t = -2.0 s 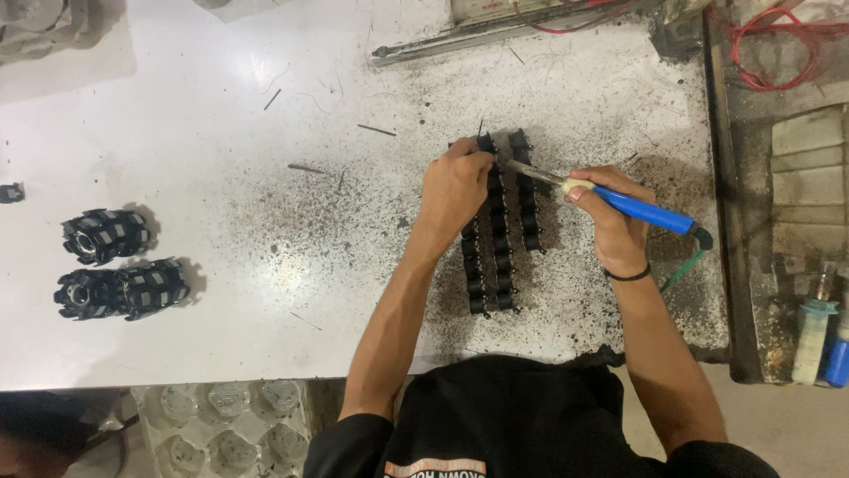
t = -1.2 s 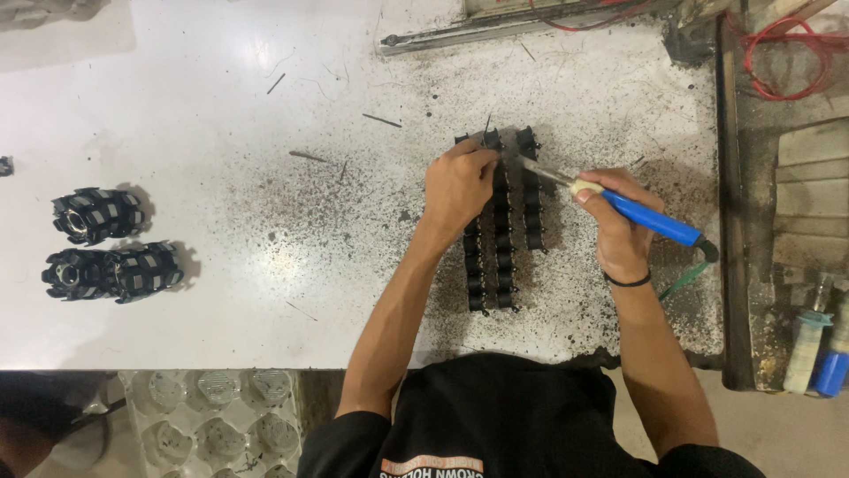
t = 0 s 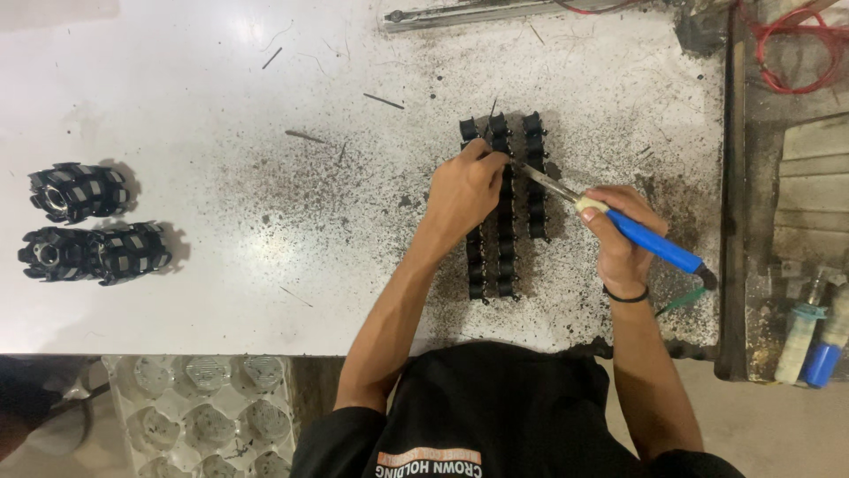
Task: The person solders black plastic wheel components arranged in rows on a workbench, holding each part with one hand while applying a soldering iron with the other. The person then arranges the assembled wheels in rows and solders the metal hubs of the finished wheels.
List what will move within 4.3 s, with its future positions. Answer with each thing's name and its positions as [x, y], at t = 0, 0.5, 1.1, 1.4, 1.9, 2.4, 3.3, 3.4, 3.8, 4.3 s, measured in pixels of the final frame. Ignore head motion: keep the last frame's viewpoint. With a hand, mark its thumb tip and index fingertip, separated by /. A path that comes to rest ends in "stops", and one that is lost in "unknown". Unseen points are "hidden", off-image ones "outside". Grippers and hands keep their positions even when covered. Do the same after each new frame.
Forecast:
blue-handled soldering iron: [613, 216] [593, 244] [599, 223] [599, 219] [631, 234] [566, 180] [534, 163] [532, 161] [525, 158] [505, 151]
left hand: [496, 168]/[503, 161] [492, 200]/[494, 196] [485, 179]/[493, 175] [489, 175]/[495, 169] [487, 176]/[486, 167] [461, 139]/[467, 132] [434, 129]/[446, 124] [434, 127]/[443, 122] [432, 117]/[434, 113] [415, 116]/[422, 109]
right hand: [585, 209]/[588, 192] [571, 236]/[573, 226] [576, 219]/[575, 204] [577, 214]/[578, 200] [606, 227]/[609, 211] [543, 176]/[544, 159] [516, 159]/[517, 143] [514, 157]/[516, 141] [508, 157]/[509, 140] [488, 149]/[494, 133]

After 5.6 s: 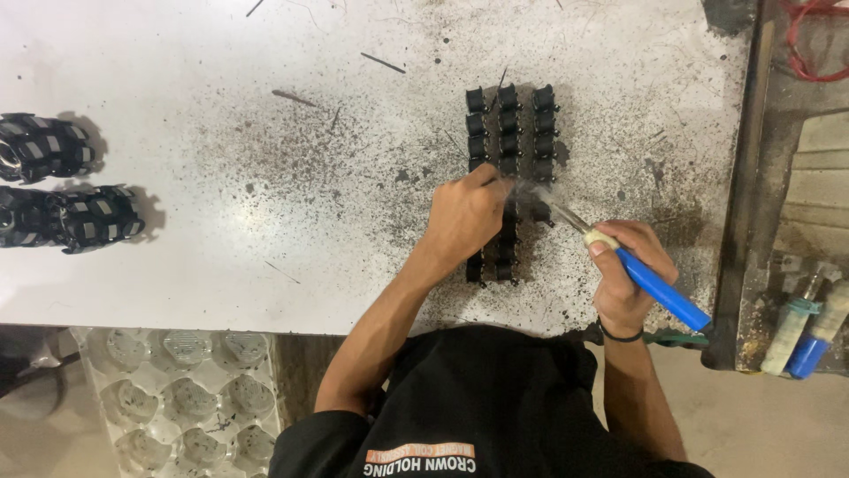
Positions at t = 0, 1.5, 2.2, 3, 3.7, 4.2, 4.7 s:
blue-handled soldering iron: [620, 254] [591, 212] [605, 201] [671, 187] [619, 171] [607, 174] [610, 174]
left hand: [500, 192]/[509, 188] [486, 160]/[495, 151] [490, 151]/[499, 144] [490, 135]/[489, 125] [490, 139]/[492, 129] [479, 136]/[489, 123] [479, 136]/[487, 129]
right hand: [593, 245]/[598, 228] [573, 206]/[576, 186] [588, 195]/[590, 178] [646, 186]/[647, 166] [599, 172]/[597, 154] [587, 174]/[585, 158] [589, 176]/[586, 160]

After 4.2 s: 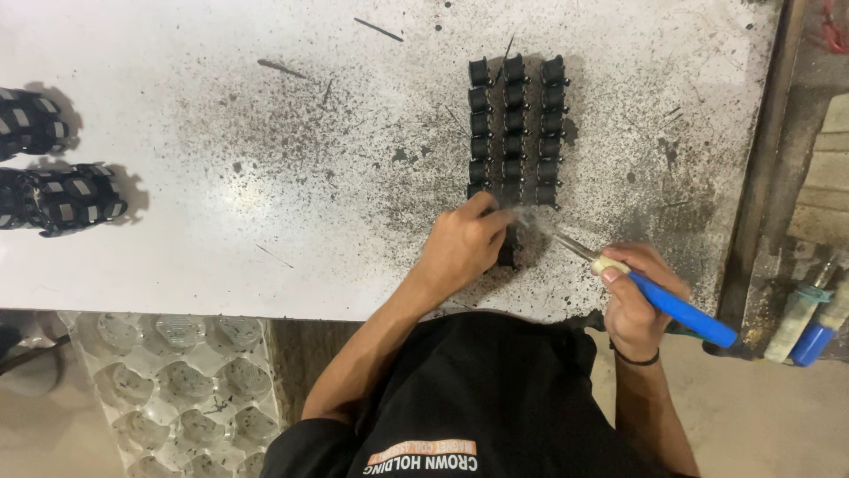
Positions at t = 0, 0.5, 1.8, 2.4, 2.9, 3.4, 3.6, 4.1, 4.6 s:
blue-handled soldering iron: [631, 276] [634, 275] [623, 258] [612, 259] [605, 267] [598, 267] [598, 265] [598, 271] [618, 265]
left hand: [502, 226]/[512, 215] [501, 225]/[509, 218] [501, 224]/[506, 211] [497, 230]/[505, 214] [491, 227]/[496, 217] [482, 226]/[489, 217] [480, 226]/[489, 215] [481, 232]/[491, 220] [491, 239]/[502, 221]
right hand: [611, 274]/[609, 255] [613, 274]/[609, 256] [608, 257]/[602, 244] [597, 258]/[594, 242] [591, 264]/[586, 249] [586, 268]/[581, 252] [588, 265]/[581, 250] [586, 272]/[581, 257] [606, 268]/[598, 254]

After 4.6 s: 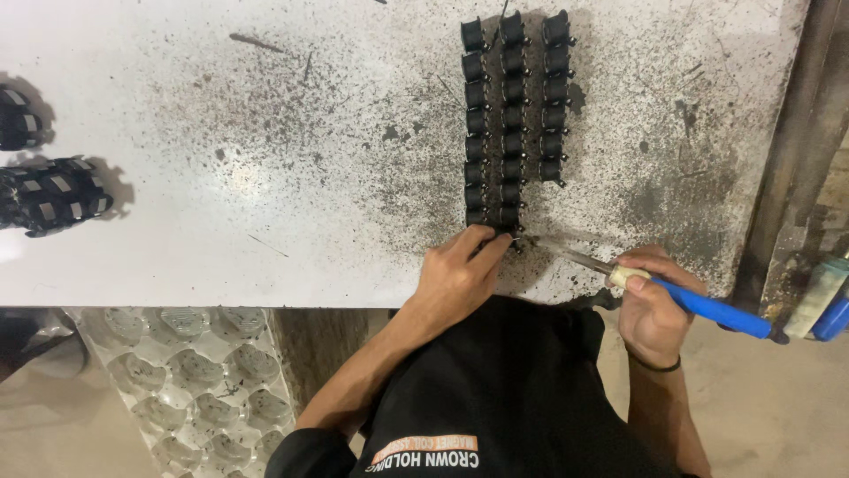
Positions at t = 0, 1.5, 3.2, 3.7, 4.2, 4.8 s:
blue-handled soldering iron: [653, 284] [641, 303] [827, 162] [777, 77] [757, 96] [782, 85]
left hand: [497, 256]/[509, 237] [496, 269]/[502, 252] unknown
right hand: [638, 286]/[627, 270] [623, 301]/[617, 281] [822, 141]/[805, 128] [760, 63]/[755, 42] [741, 83]/[734, 62] [764, 69]/[756, 50]

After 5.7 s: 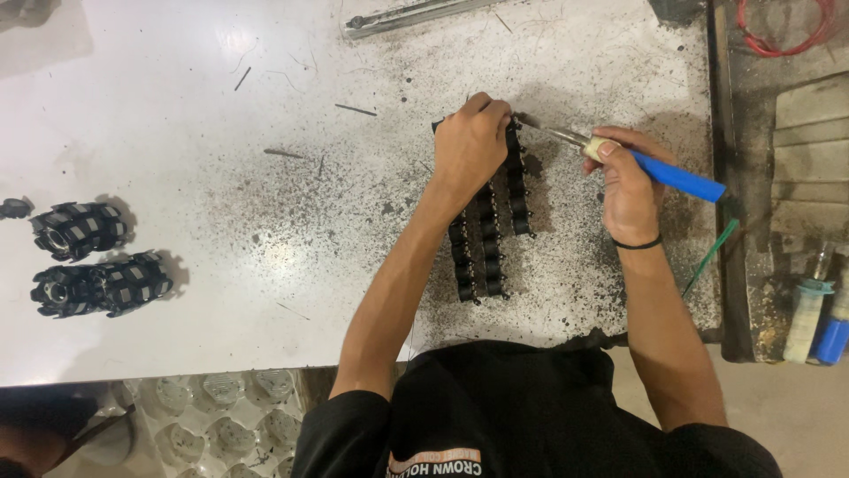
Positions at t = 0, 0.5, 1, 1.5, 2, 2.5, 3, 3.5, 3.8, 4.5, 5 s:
blue-handled soldering iron: [624, 155] [649, 180] [637, 191] [636, 196] [642, 196] [639, 199] [656, 230] [637, 239] stops
thin solder wire: [513, 128] [517, 140] [526, 157] [528, 161] [527, 167] [525, 173] [523, 179] [527, 199] hidden hidden hidden
left hand: [504, 117]/[504, 114] [509, 146]/[509, 137] [516, 161]/[521, 154] [519, 164]/[522, 159] [515, 165]/[520, 157] [516, 164]/[519, 161] [515, 185]/[516, 174] [516, 203]/[519, 197] [518, 208]/[525, 197] [515, 201]/[522, 196] [515, 200]/[519, 195]
right hand: [612, 144]/[606, 133] [639, 167]/[630, 158] [622, 181]/[613, 172] [624, 184]/[612, 176] [629, 183]/[617, 177] [629, 186]/[618, 178] [645, 213]/[635, 204] [626, 227]/[615, 218] stops

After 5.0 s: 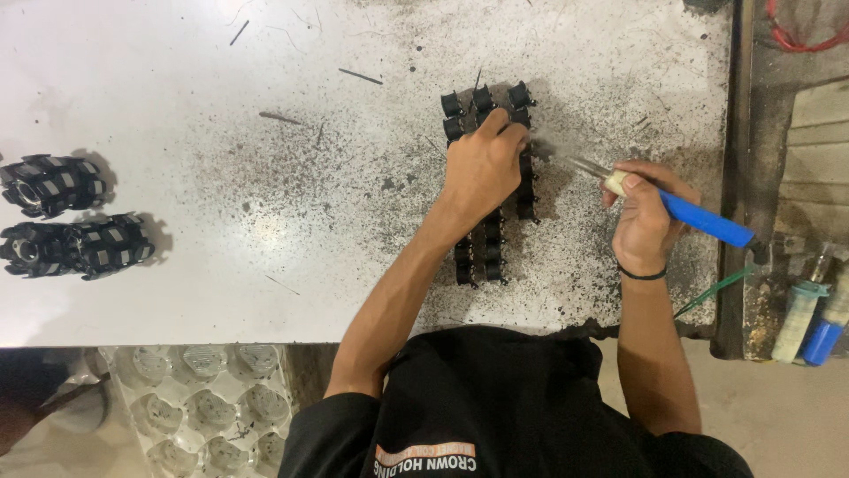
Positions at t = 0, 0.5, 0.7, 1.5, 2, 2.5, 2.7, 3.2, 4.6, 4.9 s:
blue-handled soldering iron: [645, 191] [640, 202] [674, 212] [633, 227] [627, 229] [634, 221] [632, 224] [630, 227] [621, 250] [622, 249]
left hand: [517, 143]/[522, 136] [520, 152]/[517, 147] [519, 156]/[514, 150] [516, 180]/[522, 170] [515, 175]/[525, 166] [516, 169]/[524, 161] [515, 169]/[522, 163] [512, 173]/[519, 166] [505, 190]/[515, 182] [503, 191]/[513, 183]
right hand: [638, 178]/[626, 167] [632, 189]/[620, 177] [659, 200]/[648, 188] [624, 212]/[615, 200] [621, 215]/[614, 201] [632, 210]/[625, 196] [632, 211]/[624, 196] [622, 216]/[616, 200] [614, 238]/[605, 224] [621, 236]/[614, 221]

